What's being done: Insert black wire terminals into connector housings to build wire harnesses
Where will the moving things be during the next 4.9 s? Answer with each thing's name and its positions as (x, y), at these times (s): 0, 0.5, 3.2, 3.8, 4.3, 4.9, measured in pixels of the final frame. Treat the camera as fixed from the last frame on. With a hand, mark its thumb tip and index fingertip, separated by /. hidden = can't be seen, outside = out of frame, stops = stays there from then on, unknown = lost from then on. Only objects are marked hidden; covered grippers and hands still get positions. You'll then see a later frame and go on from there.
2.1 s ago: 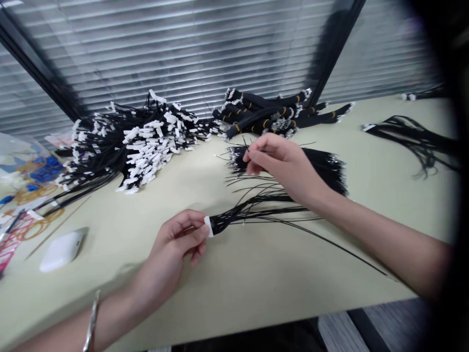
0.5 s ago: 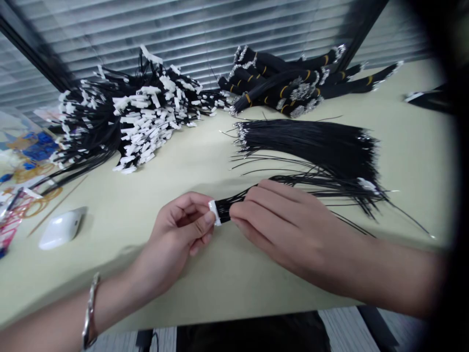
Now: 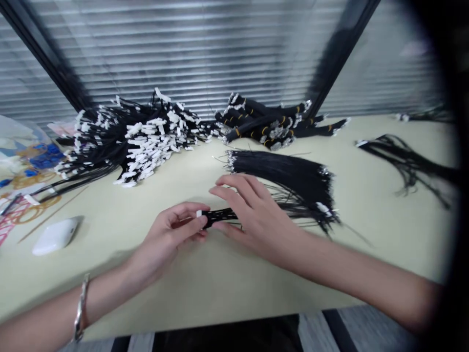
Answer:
black wire harness with white connectors: (245, 212) (228, 150) hidden hidden (429, 161) (429, 161)
looped black wire harness with white connectors: hidden hidden hidden (91, 111) outside (257, 195)
left hand: (208, 217)/(210, 208) outside (122, 130)/(124, 122) (102, 102)/(99, 104) outside (234, 208)/(230, 196)
right hand: (217, 220)/(212, 194) (275, 214)/(259, 176) unknown

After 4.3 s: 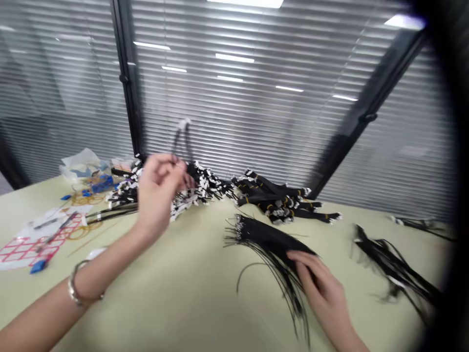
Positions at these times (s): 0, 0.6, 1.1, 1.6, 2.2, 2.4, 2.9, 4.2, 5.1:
looped black wire harness with white connectors: (183, 156) (256, 282) (251, 285) (260, 292) (251, 298) (248, 294) (246, 311) (249, 331) (249, 330)
thin black wire: hidden hidden hidden hidden hidden hidden (273, 273) (274, 287) (276, 286)
left hand: (182, 167)/(178, 165) (240, 288)/(239, 277) (247, 292)/(249, 264) (245, 287)/(248, 262) (245, 288)/(252, 301) (248, 298)/(249, 302) (247, 334)/(262, 309) outside/(262, 315) outside/(263, 315)
right hand: (300, 268)/(291, 260) (265, 278)/(253, 281) (259, 297)/(258, 313) (284, 298)/(294, 327) (259, 280)/(258, 299) (263, 281)/(264, 301) (262, 286)/(269, 314) (253, 288)/(250, 291) (268, 290)/(269, 302)

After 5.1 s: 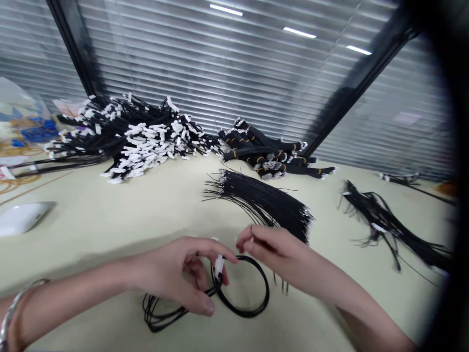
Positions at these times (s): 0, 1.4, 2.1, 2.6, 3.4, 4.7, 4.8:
thin black wire: (256, 235) (264, 217) (271, 236) (269, 235) (256, 249) stops
left hand: (211, 320)/(237, 266) (211, 293)/(229, 264) (222, 298)/(231, 271) (211, 290)/(235, 278) (219, 308)/(235, 274) (219, 304)/(235, 269) (218, 307)/(235, 269)
right hand: (245, 239)/(245, 252) (262, 235)/(241, 226) (237, 243)/(240, 261) (234, 242)/(239, 261) (252, 268)/(234, 250) (232, 266)/(226, 267) (232, 267)/(227, 267)

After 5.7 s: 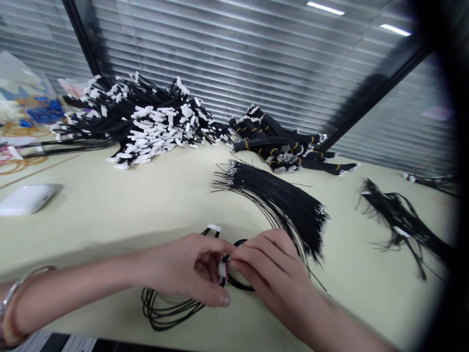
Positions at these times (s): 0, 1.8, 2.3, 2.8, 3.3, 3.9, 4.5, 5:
thin black wire: (286, 249) (281, 236) (277, 234) (273, 234) (273, 233) (273, 233) (268, 231) (267, 231)
thin black wire: hidden hidden hidden hidden (275, 209) (281, 214) (270, 262) (268, 263)
left hand: (230, 309)/(245, 272) (228, 308)/(248, 258) (232, 308)/(246, 258) (231, 307)/(246, 260) (232, 306)/(245, 256) (233, 307)/(247, 256) (232, 302)/(247, 269) (233, 302)/(242, 275)

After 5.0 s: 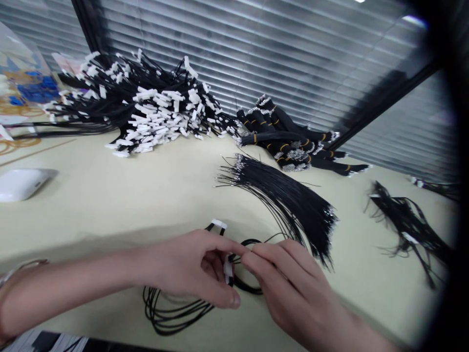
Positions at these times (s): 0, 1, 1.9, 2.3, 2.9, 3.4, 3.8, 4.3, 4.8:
thin black wire: (282, 234) (281, 233) (283, 231) (284, 231) (269, 242) (283, 234) stops
thin black wire: (282, 269) (284, 275) (298, 289) (298, 289) hidden hidden hidden hidden hidden
thin black wire: hidden hidden (278, 205) (290, 209) (295, 254) (297, 259) (287, 264) stops
left hand: (244, 311)/(251, 279) (241, 311)/(253, 274) (245, 318)/(255, 261) (243, 317)/(256, 262) (244, 311)/(255, 271) (243, 313)/(254, 261) (241, 308)/(254, 271) (240, 312)/(244, 288) (238, 306)/(254, 273)
right hand: (262, 269)/(242, 265) (250, 273)/(237, 267) (239, 185)/(242, 185) (258, 176)/(253, 176) (272, 254)/(263, 262) (272, 258)/(262, 262) (256, 268)/(249, 270) (248, 268)/(241, 269) (246, 275)/(238, 279)

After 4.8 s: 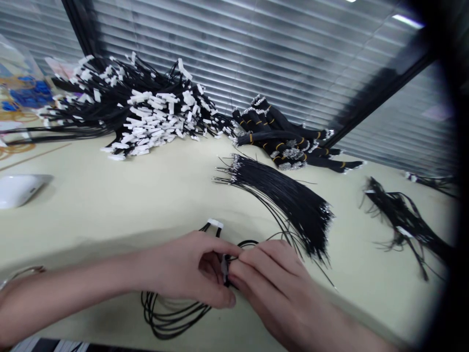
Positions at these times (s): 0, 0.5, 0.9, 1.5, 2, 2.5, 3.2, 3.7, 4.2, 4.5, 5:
thin black wire: (282, 266) (264, 223) (260, 220) (287, 231) (286, 223) stops
thin black wire: hidden hidden (268, 199) (311, 235) (312, 252) (321, 243) (319, 243) (307, 241) (314, 263) (307, 262) (321, 260)
left hand: (235, 306)/(252, 272) (241, 310)/(252, 259) (242, 314)/(250, 258) (242, 312)/(253, 264) (242, 306)/(251, 271) (242, 305)/(252, 260) (241, 307)/(252, 262) (242, 306)/(252, 258) (242, 308)/(252, 259) (241, 304)/(252, 258) (242, 303)/(253, 259)
right hand: (244, 275)/(236, 279) (251, 199)/(247, 204) (224, 181)/(221, 182) (276, 198)/(274, 198) (270, 262)/(247, 266) (274, 276)/(244, 266) (270, 283)/(245, 268) (289, 192)/(283, 187) (339, 194)/(335, 174) (264, 286)/(242, 288) (269, 273)/(242, 274)

